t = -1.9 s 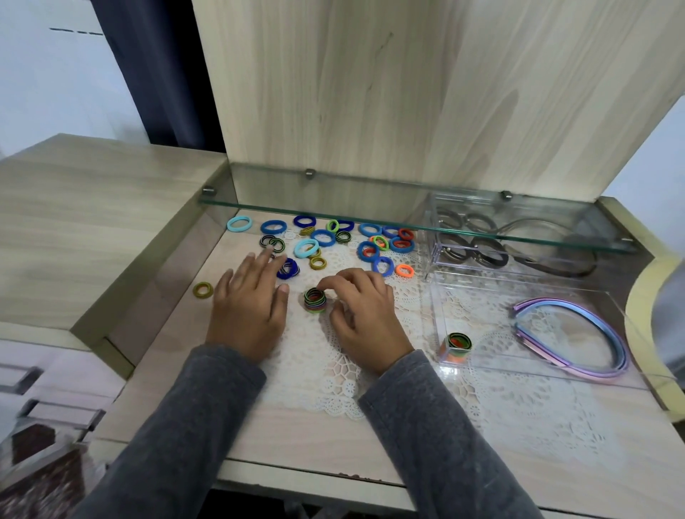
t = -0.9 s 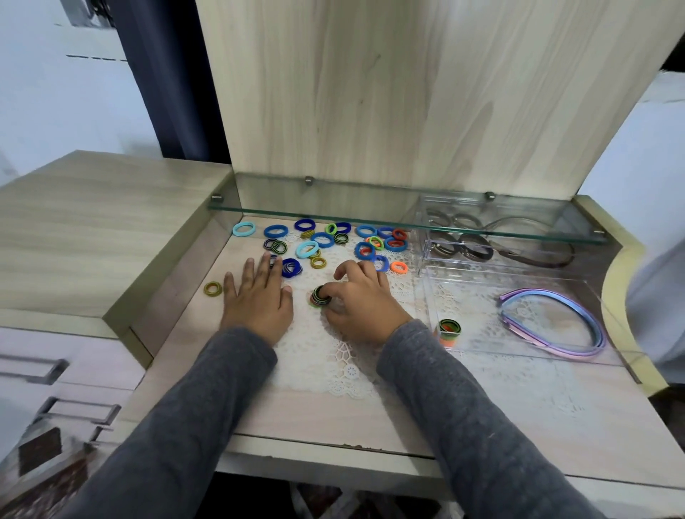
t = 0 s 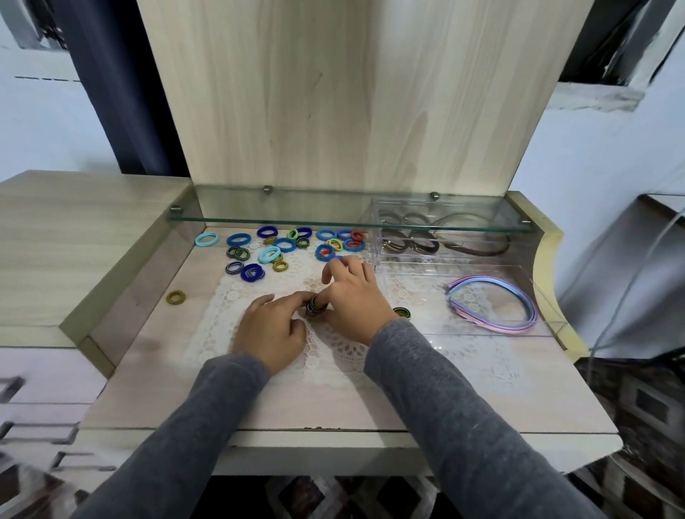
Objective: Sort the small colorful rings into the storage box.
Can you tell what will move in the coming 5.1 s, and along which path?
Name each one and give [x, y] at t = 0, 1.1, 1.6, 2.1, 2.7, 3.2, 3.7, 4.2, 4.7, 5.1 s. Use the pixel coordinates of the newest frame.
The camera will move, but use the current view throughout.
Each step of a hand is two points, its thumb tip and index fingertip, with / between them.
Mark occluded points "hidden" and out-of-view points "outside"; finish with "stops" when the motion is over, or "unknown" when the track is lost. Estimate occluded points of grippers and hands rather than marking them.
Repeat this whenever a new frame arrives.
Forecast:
stack of dark green striped rings: [312, 306] [421, 291] [420, 303] [419, 313] stops
left hand: [293, 316]/[313, 287] [408, 297]/[421, 283] [418, 331]/[418, 275] [423, 332]/[415, 271] [422, 329]/[411, 304] [420, 336]/[415, 315] [425, 333]/[412, 300] [424, 328]/[414, 309] [425, 330]/[402, 311] [416, 312]/[403, 300]
right hand: [310, 305]/[311, 298] [412, 298]/[410, 290] [413, 311]/[411, 304] [430, 303]/[406, 303] [429, 306]/[416, 304] [442, 302]/[411, 314] [448, 305]/[420, 310] [448, 304]/[421, 310] [443, 300]/[417, 305] [443, 303]/[415, 304]

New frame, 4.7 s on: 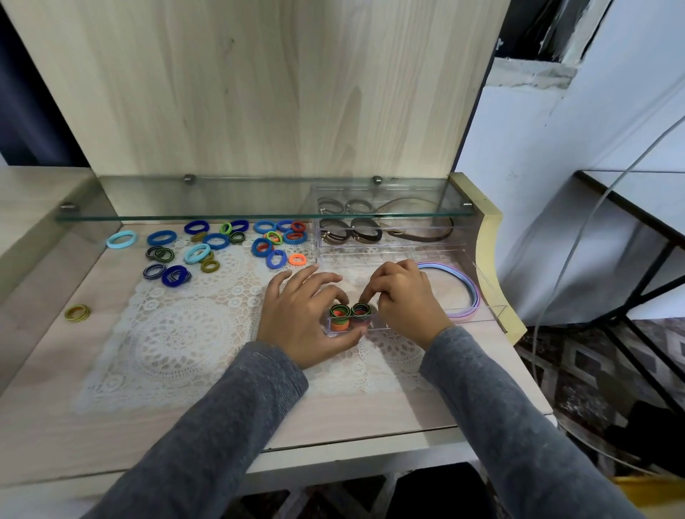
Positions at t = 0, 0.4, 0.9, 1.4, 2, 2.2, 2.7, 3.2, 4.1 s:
mustard yellow ring: [77, 312] [77, 312] [77, 312] [77, 312] [96, 308] [102, 307] [116, 304] [123, 295] [217, 299]
mustard yellow ring: [210, 265] [210, 265] [210, 265] [210, 265] [205, 265] [204, 264] [222, 279] [234, 282] [234, 281]
left hand: [366, 327]/[343, 307] [354, 309]/[343, 296] [245, 294]/[235, 264] [172, 296]/[139, 265] [141, 297]/[119, 273] [131, 307]/[122, 280] [123, 310]/[117, 303] [117, 307]/[124, 305] [183, 301]/[201, 288]
right hand: [385, 292]/[360, 299] [385, 295]/[357, 298] [302, 281]/[298, 259] [229, 308]/[242, 277] [213, 291]/[215, 256] [209, 287]/[204, 258] [224, 280]/[227, 278] [236, 284]/[236, 281] [238, 281]/[236, 281]

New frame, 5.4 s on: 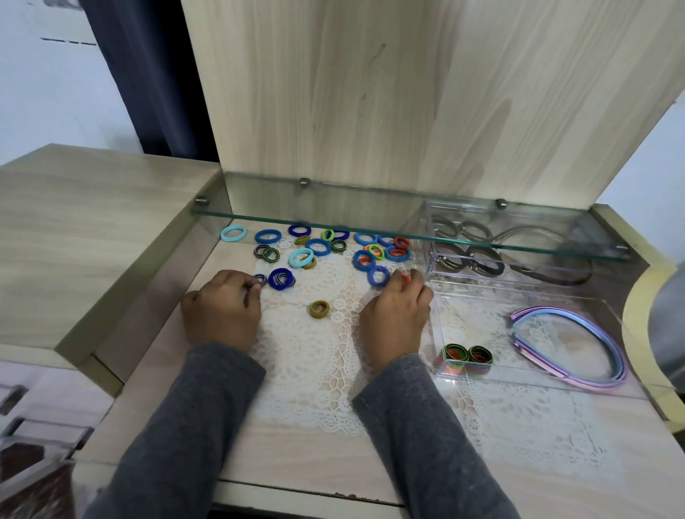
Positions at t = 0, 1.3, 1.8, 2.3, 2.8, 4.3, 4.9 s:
small navy striped ring: [259, 279] [323, 303] [321, 306] hidden hidden hidden hidden
bright orange ring: [406, 279] [379, 282] [326, 291] [315, 304] [317, 303] [344, 322] [384, 310]
left hand: [250, 285]/[252, 285] [314, 312]/[315, 306] [307, 307]/[310, 297] [289, 311]/[286, 286] [290, 303]/[293, 272] [315, 323]/[340, 301] [345, 323]/[380, 284]
right hand: [388, 300]/[397, 275] [383, 291]/[384, 284] [337, 296]/[330, 290] [325, 306]/[320, 303] [329, 319]/[321, 306] [339, 321]/[342, 310] [374, 314]/[380, 301]

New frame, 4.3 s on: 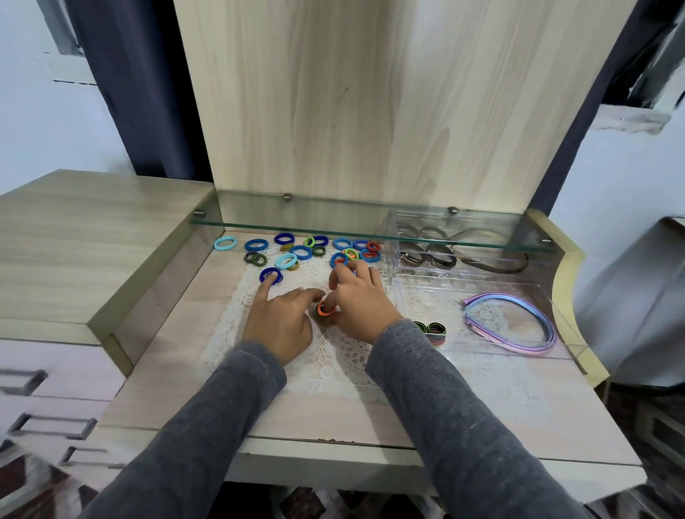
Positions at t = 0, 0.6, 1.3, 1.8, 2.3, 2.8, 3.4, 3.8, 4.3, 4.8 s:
bright orange ring: [324, 309] [356, 295] [450, 304] [452, 318] [457, 333] stops
left hand: [299, 310]/[320, 292] [324, 306]/[352, 274] [427, 313]/[450, 293] [448, 339]/[449, 300] [447, 342]/[455, 295] [443, 343]/[445, 324] [446, 343]/[448, 326] [453, 349]/[434, 322] [453, 350]/[432, 329] [420, 297]/[418, 290]
right hand: [319, 307]/[322, 300] [348, 299]/[353, 289] [440, 309]/[438, 298] [444, 325]/[440, 316] [461, 328]/[445, 324] [464, 322]/[454, 322] [476, 311]/[454, 316] [468, 318]/[448, 322] [469, 319]/[447, 321] [467, 315]/[447, 310]

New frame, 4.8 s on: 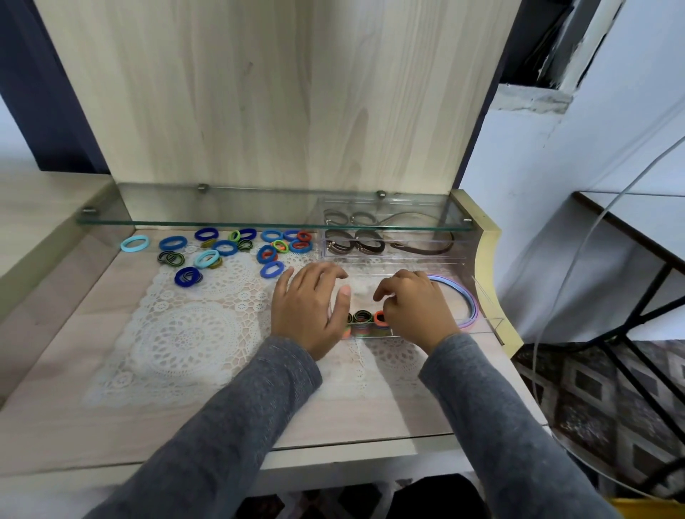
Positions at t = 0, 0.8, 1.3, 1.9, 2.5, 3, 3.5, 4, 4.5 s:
large dark blue ring: [188, 277] [188, 277] [188, 277] [189, 271] [160, 266] [159, 258] stops
small navy striped ring: [192, 278] [192, 278] [192, 278] [192, 278] [192, 278] [212, 279] [217, 287] stops
lime green ring: [280, 246] [280, 246] [280, 246] [277, 245] [280, 250] [286, 257] [220, 275] [216, 285] [222, 285]
left hand: [342, 286]/[343, 279] [241, 299]/[227, 264] [204, 286]/[182, 271] [191, 279]/[185, 277] [189, 287]/[188, 273] [210, 289]/[211, 286] [183, 274]/[183, 267] [170, 264]/[164, 255] [194, 263]/[179, 263]
right hand: [393, 300]/[375, 296] [271, 311]/[276, 285] [260, 303]/[276, 269] [287, 275]/[286, 243] [288, 263]/[288, 244] [295, 259]/[297, 243] [228, 277]/[227, 274] [224, 284]/[221, 282] [285, 257]/[287, 240]

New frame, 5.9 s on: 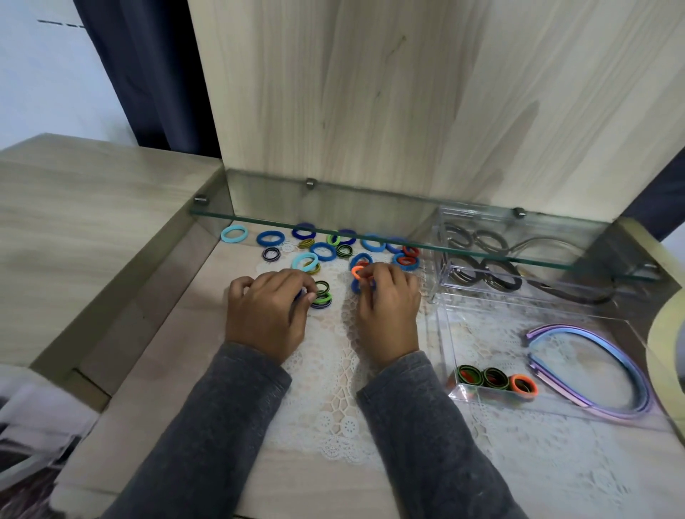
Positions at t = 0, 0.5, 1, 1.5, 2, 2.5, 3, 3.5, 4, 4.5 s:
dark green striped ring: [320, 288] [320, 296] [319, 299] [316, 296] [318, 299] [321, 301] [321, 301] [326, 307] [343, 324] hidden
bright orange ring: [360, 271] [323, 282] [319, 284] [318, 284] [320, 290] [322, 291] [323, 293] [329, 299] [348, 318] [351, 321]
left hand: [307, 293]/[311, 289] [306, 298]/[310, 293] [306, 298]/[307, 292] [316, 306]/[306, 290] [316, 307]/[308, 289] [316, 308]/[307, 292] [301, 303]/[307, 280] [302, 290]/[295, 256] [302, 292]/[296, 256] [328, 331]/[346, 300]
right hand: [366, 280]/[363, 276] [333, 287]/[329, 283] [327, 293]/[322, 285] [326, 293]/[319, 286] [330, 297]/[321, 291] [325, 309]/[320, 292] [328, 312]/[321, 295] [332, 314]/[327, 298] [345, 322]/[339, 304] [343, 319]/[344, 308]

